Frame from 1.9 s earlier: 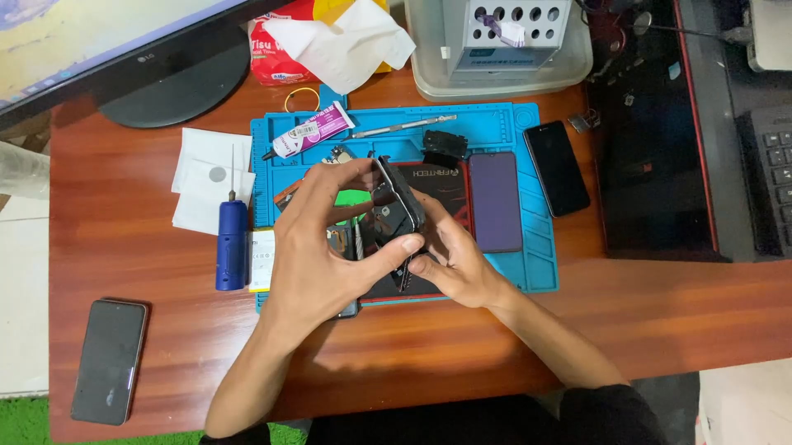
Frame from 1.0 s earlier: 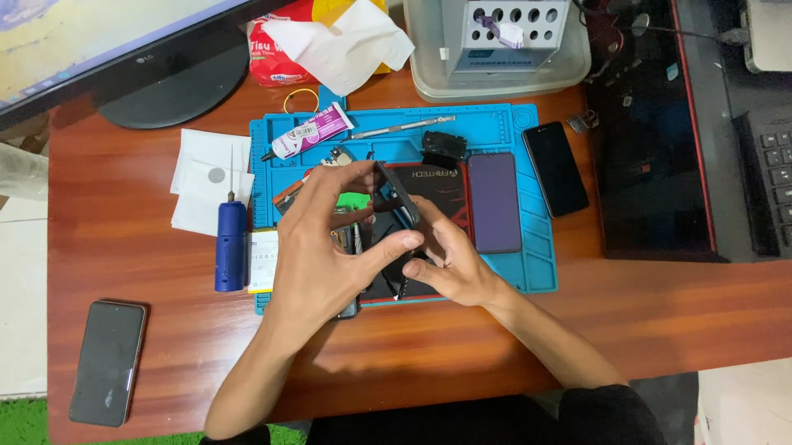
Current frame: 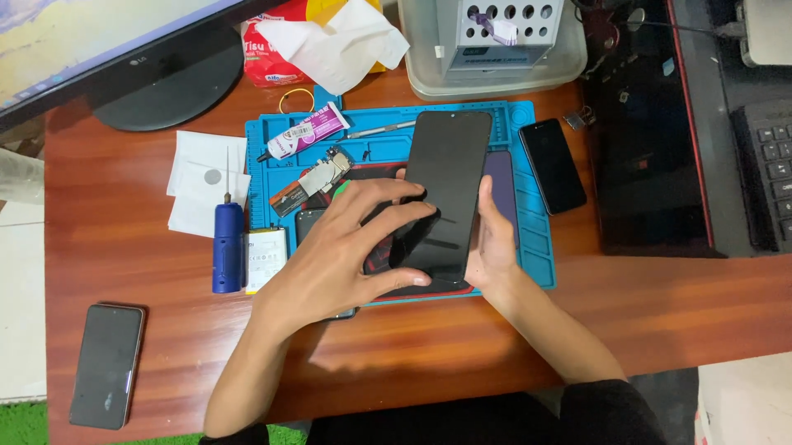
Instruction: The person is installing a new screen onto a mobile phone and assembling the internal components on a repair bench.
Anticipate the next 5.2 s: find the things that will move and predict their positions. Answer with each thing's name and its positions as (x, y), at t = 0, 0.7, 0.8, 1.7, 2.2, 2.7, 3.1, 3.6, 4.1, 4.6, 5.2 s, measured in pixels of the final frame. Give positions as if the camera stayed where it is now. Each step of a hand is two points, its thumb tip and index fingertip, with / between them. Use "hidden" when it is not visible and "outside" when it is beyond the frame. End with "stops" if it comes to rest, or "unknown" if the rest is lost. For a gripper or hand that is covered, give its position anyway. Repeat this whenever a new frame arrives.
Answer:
phone screen and frame assembly: (443, 198) (452, 188) (452, 188) (459, 186) (457, 188) (454, 188) (460, 192) (427, 239) (427, 260) (418, 261) (411, 257)
left hand: (428, 281)/(432, 212) (438, 288)/(452, 228) (438, 277)/(456, 236) (379, 262)/(371, 276) (440, 259)/(464, 264) (438, 255)/(462, 259) (456, 312)/(460, 273) (422, 244)/(437, 231) (399, 227)/(390, 216) (396, 225)/(383, 223) (398, 223)/(390, 227)
right hand: (486, 176)/(417, 162) (498, 168)/(425, 156) (499, 169)/(425, 158) (504, 158)/(438, 149) (506, 169)/(429, 157) (503, 167)/(424, 160) (505, 186)/(425, 166) (468, 246)/(438, 242) (470, 263)/(457, 271) (462, 262)/(412, 232) (478, 213)/(440, 178)

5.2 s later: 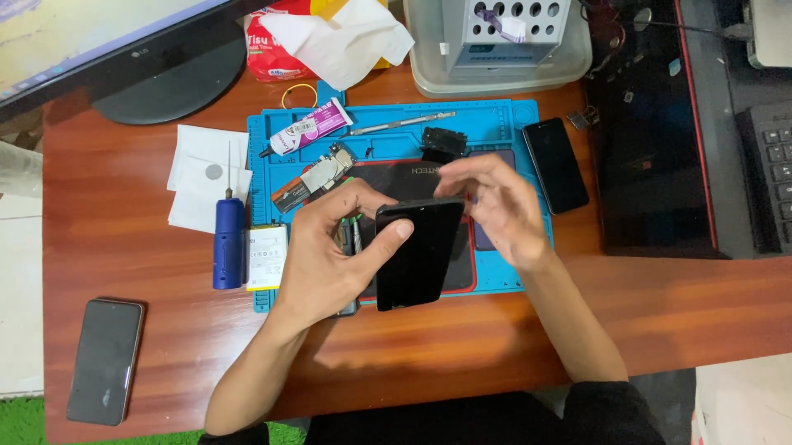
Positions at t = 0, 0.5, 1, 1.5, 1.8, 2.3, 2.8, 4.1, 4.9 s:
phone screen and frame assembly: (417, 253) (419, 254) (453, 226) (456, 217) (434, 195) (427, 189) (417, 193) (407, 203) (406, 235)
left hand: (404, 219)/(396, 223) (411, 219)/(406, 223) (369, 187)/(389, 181) (424, 232)/(417, 240) (404, 216)/(402, 218) (400, 205)/(400, 217) (393, 207)/(392, 223) (385, 186)/(373, 185) (354, 162)/(346, 191)
right hand: (485, 211)/(446, 175) (436, 228)/(436, 224) (489, 180)/(486, 173) (488, 181)/(486, 168) (484, 223)/(462, 167) (437, 228)/(434, 198) (426, 229)/(420, 197) (425, 228)/(423, 187) (415, 235)/(415, 216)

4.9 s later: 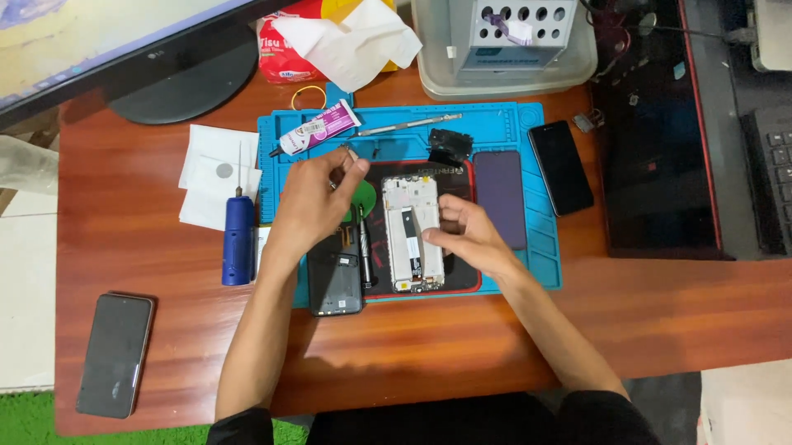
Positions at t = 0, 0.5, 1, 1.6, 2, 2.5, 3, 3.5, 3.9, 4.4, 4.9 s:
phone motherboard: (345, 152) (345, 152) (345, 152) (345, 152) (345, 152) (345, 152) (345, 152) (345, 152) (335, 167) (340, 164) (346, 166)
left hand: (363, 161)/(354, 190) (388, 200)/(387, 192) (404, 231)/(391, 230) (350, 211)/(346, 211) (359, 222)/(353, 226) (375, 245)/(357, 240) (343, 199)/(349, 198) (288, 187)/(294, 181) (309, 197)/(304, 175) (326, 193)/(309, 160) (340, 188)/(331, 159)

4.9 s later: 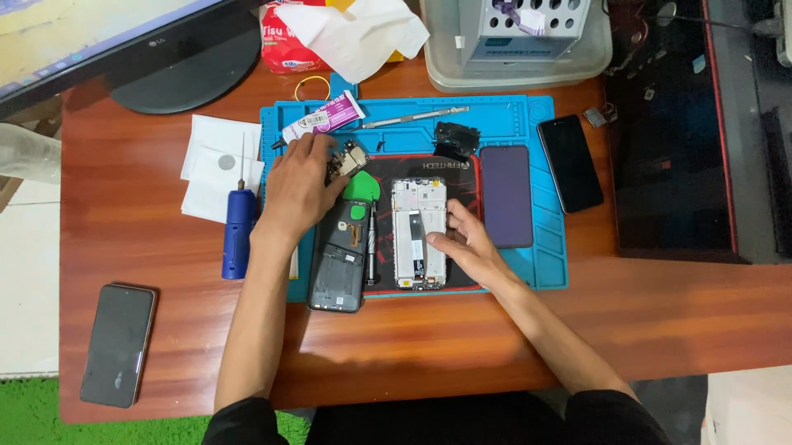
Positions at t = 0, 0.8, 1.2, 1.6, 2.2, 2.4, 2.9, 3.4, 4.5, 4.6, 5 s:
phone screen and frame assembly: (420, 234) (418, 238) (419, 239) (420, 240) (421, 243) (420, 245) (421, 248) stops
phone motherboard: (346, 161) (371, 164) (418, 198) (422, 199) (423, 201) (425, 204) (424, 207) stops
left hand: (342, 182)/(333, 153) (368, 181)/(370, 148) (407, 205)/(415, 173) (411, 205)/(419, 179) (414, 201)/(419, 183) (412, 202)/(416, 186) (410, 201)/(413, 189) (410, 201)/(414, 188) (412, 204)/(415, 190) (414, 205)/(418, 190) (409, 227)/(408, 203)
right hand: (425, 235)/(425, 212) (425, 232)/(423, 215) (424, 232)/(425, 215) (425, 229)/(431, 205) (422, 225)/(441, 197) (418, 229)/(445, 196) (442, 205)/(435, 187) (445, 212)/(433, 201) (449, 213)/(432, 207) (445, 215)/(431, 207) (441, 219)/(430, 207)

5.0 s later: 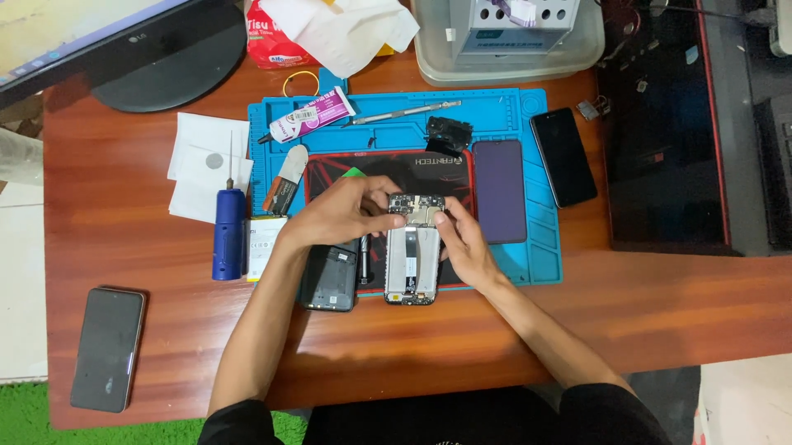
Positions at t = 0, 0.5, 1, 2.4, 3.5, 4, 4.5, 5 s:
phone motherboard: (417, 210) (416, 211) (415, 207) (413, 205) (416, 207) (424, 198) (434, 197) (435, 194)
white phone battery with yellow edges: (264, 246) (264, 246) (264, 246) (259, 251) (259, 247) (364, 207) (394, 192) (401, 217)
blue rotary tool: (228, 234) (228, 234) (228, 234) (228, 234) (201, 242) (215, 242) stops
left hand: (402, 224)/(401, 200) (402, 225)/(405, 213) (399, 220)/(399, 206) (260, 237)/(260, 230) (268, 245)/(252, 240) (373, 194)/(369, 182) (385, 150)/(393, 160) (393, 185)/(400, 183)
right hand: (435, 216)/(424, 203) (430, 219)/(421, 206) (426, 221)/(421, 202) (425, 221)/(423, 196) (426, 220)/(424, 196) (427, 211)/(435, 184) (420, 243)/(436, 183) (421, 254)/(436, 183)

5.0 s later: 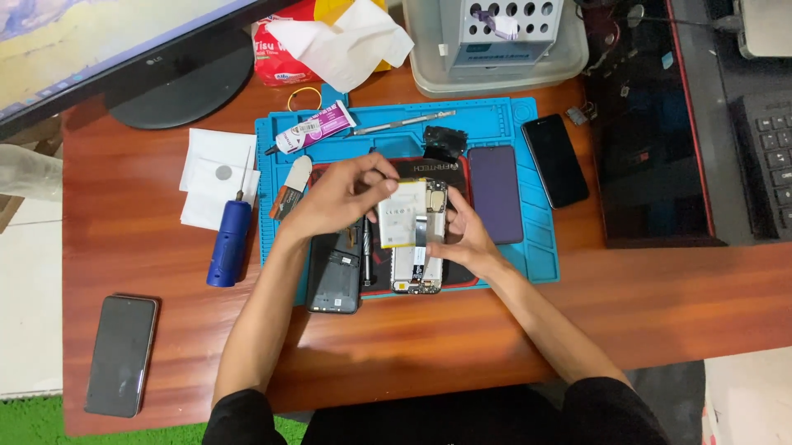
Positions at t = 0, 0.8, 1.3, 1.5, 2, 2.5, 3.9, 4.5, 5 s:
phone screen and frame assembly: (420, 239) (414, 231) (416, 230) (417, 230) (415, 229) (417, 228) (424, 223) stops
white phone battery with yellow edges: (402, 213) (412, 240) (414, 244) (415, 243) (413, 243) (414, 242) (421, 237) stops
left hand: (393, 185)/(401, 184) (406, 207)/(414, 205) (405, 211)/(410, 208) (407, 210)/(413, 208) (401, 215)/(408, 211) (416, 252)/(398, 183) (427, 206)/(427, 178) (426, 203)/(426, 189) (427, 206)/(429, 192)
right hand: (423, 253)/(435, 185) (427, 240)/(429, 189) (445, 213)/(435, 185) (444, 212)/(435, 183) (442, 211)/(436, 186) (427, 217)/(433, 183) (419, 250)/(438, 188) stops

